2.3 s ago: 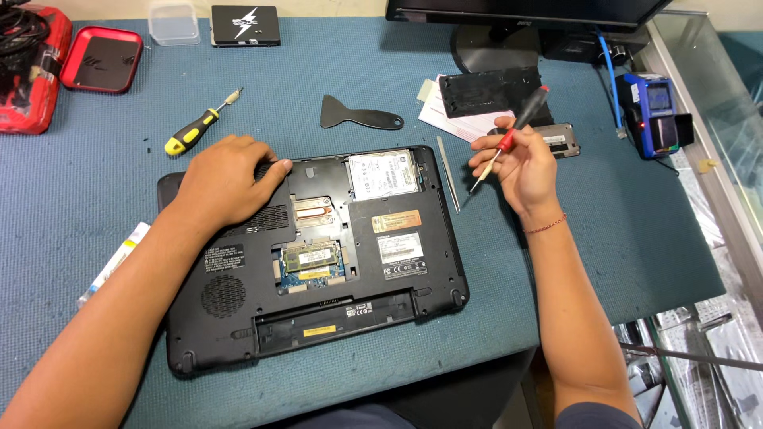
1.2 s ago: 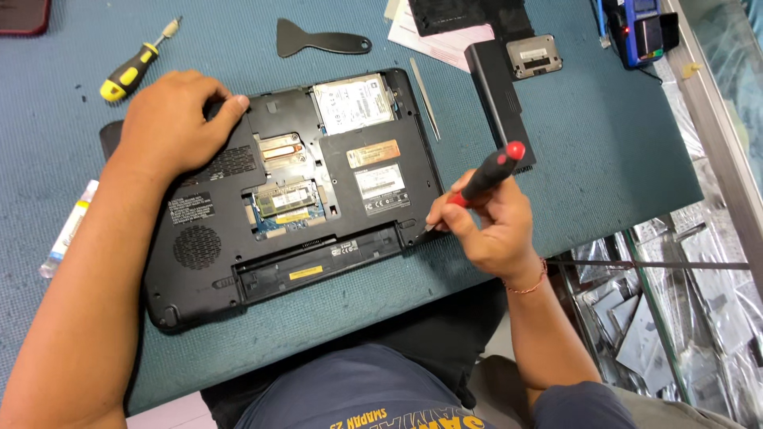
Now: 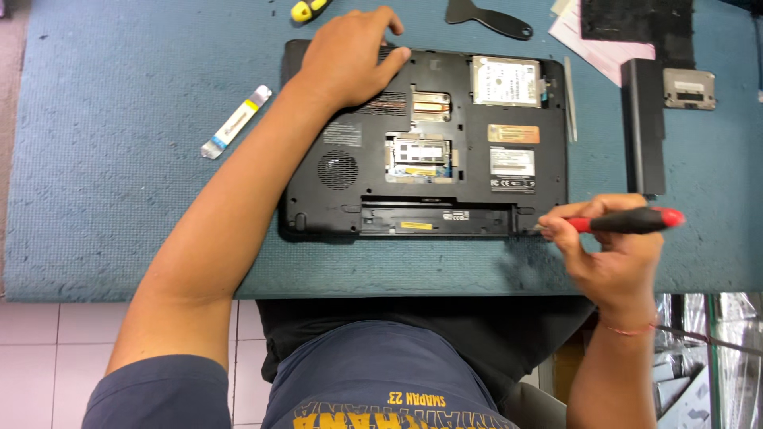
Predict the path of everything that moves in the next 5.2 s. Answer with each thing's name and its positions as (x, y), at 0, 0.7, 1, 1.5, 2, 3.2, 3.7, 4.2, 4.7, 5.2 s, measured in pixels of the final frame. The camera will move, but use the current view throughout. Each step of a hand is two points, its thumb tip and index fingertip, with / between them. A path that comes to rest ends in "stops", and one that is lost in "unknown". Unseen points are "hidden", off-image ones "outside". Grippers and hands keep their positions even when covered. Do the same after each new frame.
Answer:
red and black screwdriver: (596, 223) (600, 240) (601, 235) (625, 226) (632, 219) (640, 217) (631, 227) (637, 228) (629, 214) (599, 220)
left hand: (406, 52)/(395, 32) (406, 48)/(391, 36) (507, 98)/(494, 70) (712, 268)/(678, 218) (663, 218)/(734, 227) (652, 202)/(744, 210) (699, 260)/(723, 238) (693, 270)/(745, 222) (637, 200)/(734, 206) (583, 204)/(684, 245)
right hand: (554, 219)/(586, 217) (553, 217)/(588, 236) (542, 207)/(561, 228) (550, 212)/(559, 232) (570, 230)/(581, 221) (601, 229)/(614, 208) (562, 232)/(590, 213) (580, 238)/(583, 222) (570, 224)/(596, 225) (576, 229)/(586, 212)

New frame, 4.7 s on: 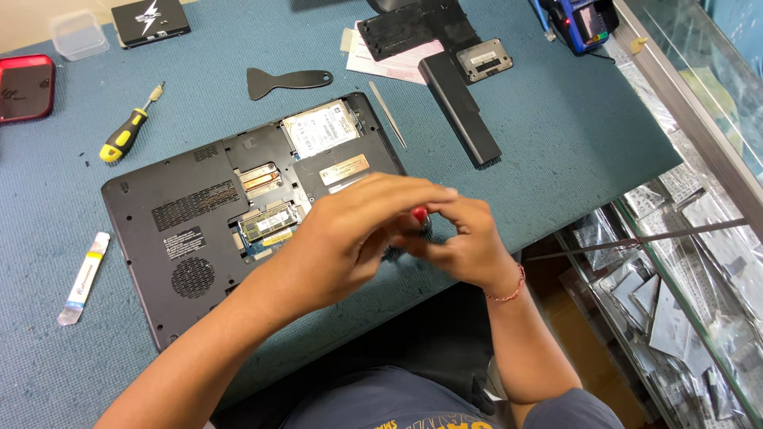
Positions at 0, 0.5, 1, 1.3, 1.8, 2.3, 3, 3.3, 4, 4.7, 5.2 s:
red and black screwdriver: (415, 219) (390, 237) (391, 238) (392, 239) (394, 240) (399, 154) (479, 19) (478, 24) (378, 39) (326, 144) (385, 128)
black L-shaped laptop cover panel: (442, 26) (442, 26) (442, 26) (442, 26) (442, 26) (442, 29) (442, 33) (439, 32) (326, 24) (245, 118) (248, 119)
left hand: (395, 215)/(444, 196) (369, 231)/(435, 239) (416, 234)/(426, 216) (383, 238)/(430, 267) (420, 254)/(422, 242) (357, 186)/(357, 145) (287, 124)/(288, 104) (287, 128)/(289, 110) (250, 144)/(226, 68) (99, 178)/(72, 169) (76, 187)/(55, 178)
right hand: (396, 239)/(417, 229) (385, 249)/(392, 228) (378, 234)/(406, 229) (397, 258)/(403, 257) (378, 247)/(406, 241) (392, 185)/(379, 180) (436, 46)/(480, 18) (443, 52)/(475, 43) (355, 53)/(386, 33) (298, 175)/(323, 142) (349, 149)/(380, 142)

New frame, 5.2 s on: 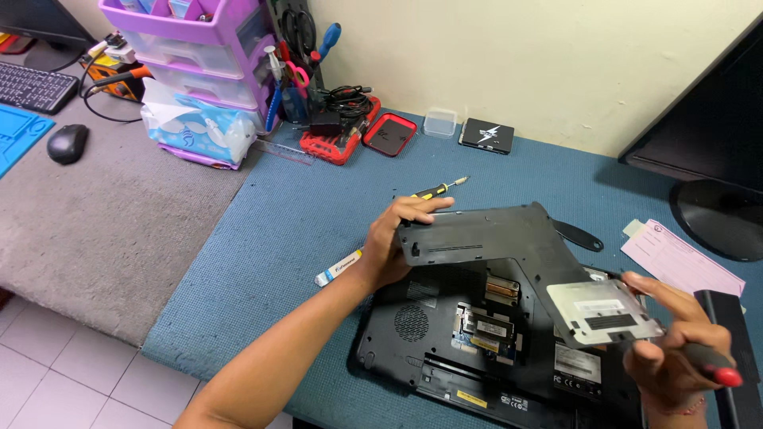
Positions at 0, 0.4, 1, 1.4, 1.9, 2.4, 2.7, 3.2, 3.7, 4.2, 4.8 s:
red and black screwdriver: (691, 355) (666, 325) (651, 306) (643, 302) (657, 306) (661, 296) (622, 321) (625, 299) (584, 309) (677, 301) (677, 296)
black L-shaped laptop cover panel: (525, 243) (545, 244) (567, 289) (557, 286) (564, 280) (530, 341) (497, 344) (506, 259) (542, 229) (552, 260) (538, 278)
left hand: (435, 237)/(427, 224) (431, 226)/(431, 220) (469, 278)/(464, 271) (452, 259)/(460, 243) (463, 272)/(473, 234) (446, 247)/(464, 236) (436, 231)/(448, 224) (456, 251)/(466, 239) (482, 302)/(480, 235) (477, 304)/(488, 246) (472, 292)/(486, 271)
right hand: (643, 347)/(665, 355) (611, 297)/(654, 320) (600, 286)/(641, 310) (603, 288)/(644, 301) (648, 281)/(670, 292) (685, 277)/(658, 291) (587, 339)/(618, 318) (589, 313)/(622, 293) (533, 335)/(575, 313) (677, 272)/(684, 290) (634, 280)/(674, 282)

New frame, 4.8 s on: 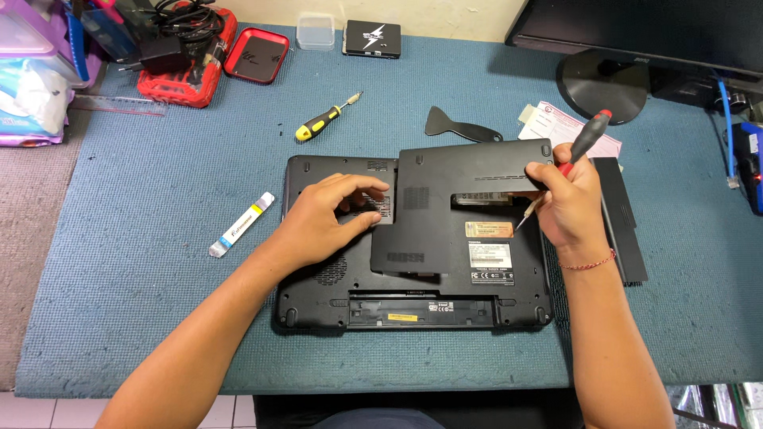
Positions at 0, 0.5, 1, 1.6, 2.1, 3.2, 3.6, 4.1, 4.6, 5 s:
red and black screwdriver: (563, 169) (566, 167) (558, 170) (551, 171) (545, 175) (581, 169) (576, 172) (533, 175) (552, 161) (557, 175)
left hand: (376, 217)/(385, 191) (374, 217)/(383, 193) (375, 220)/(381, 195) (413, 282)/(414, 237) (414, 284)/(412, 239) (406, 278)/(405, 227) (399, 280)/(402, 216) (397, 279)/(427, 239) (436, 281)/(440, 249) (436, 278)/(441, 253)
right hand: (526, 164)/(559, 156) (526, 167)/(559, 156) (522, 169)/(554, 161) (520, 173)/(539, 166) (516, 175)/(529, 169) (539, 175)/(572, 167) (533, 180)/(568, 172) (525, 185)/(536, 187) (518, 187)/(541, 174) (514, 192)/(545, 181)

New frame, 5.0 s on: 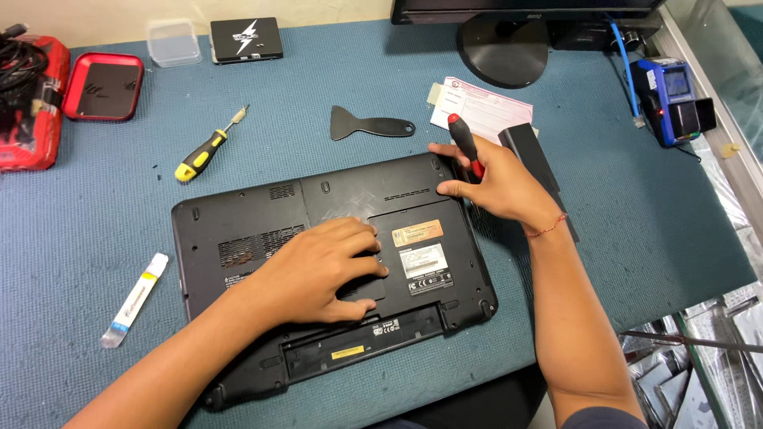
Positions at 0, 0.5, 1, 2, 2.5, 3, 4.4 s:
red and black screwdriver: (473, 161) (467, 166) (457, 171) (414, 183) (377, 182) (364, 178) (360, 185)
left hand: (371, 304)/(372, 274) (370, 302)/(371, 271) (374, 283)/(371, 249) (379, 300)/(375, 282) (388, 298)/(374, 283) (385, 292)/(372, 291) (347, 296)/(349, 249)
right hand: (435, 187)/(463, 170) (432, 195)/(439, 160) (430, 195)/(448, 180) (380, 211)/(418, 200) (361, 215)/(375, 188) (351, 219)/(379, 193) (347, 220)/(347, 170)

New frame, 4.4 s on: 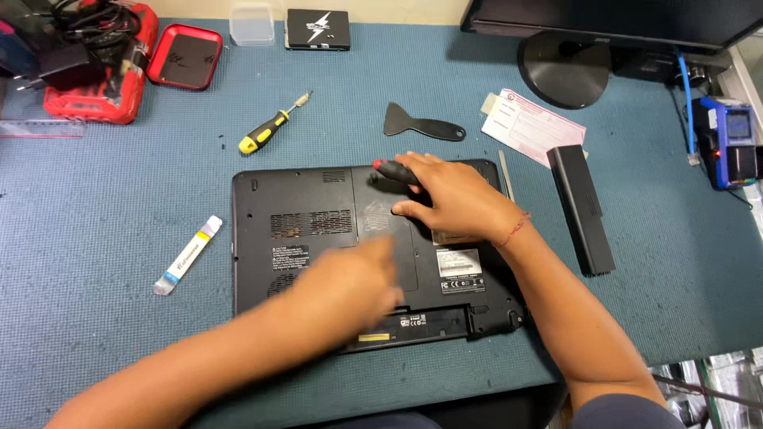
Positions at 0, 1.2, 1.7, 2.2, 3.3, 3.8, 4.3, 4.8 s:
red and black screwdriver: (409, 178) (420, 150) (473, 129) (497, 127) (507, 135) (502, 136) (500, 141) (484, 144)
left hand: (379, 282)/(388, 237) (359, 241)/(355, 160) (355, 229)/(353, 163) (353, 230)/(352, 163) (358, 225)/(365, 167) (358, 236)/(357, 163) stops
right hand: (392, 209)/(397, 162) (391, 212)/(420, 169) (441, 148)/(472, 140) (463, 173)/(499, 146) (475, 162)/(503, 142) (471, 161)/(491, 142) (471, 185)/(492, 154) (477, 213)/(489, 165)

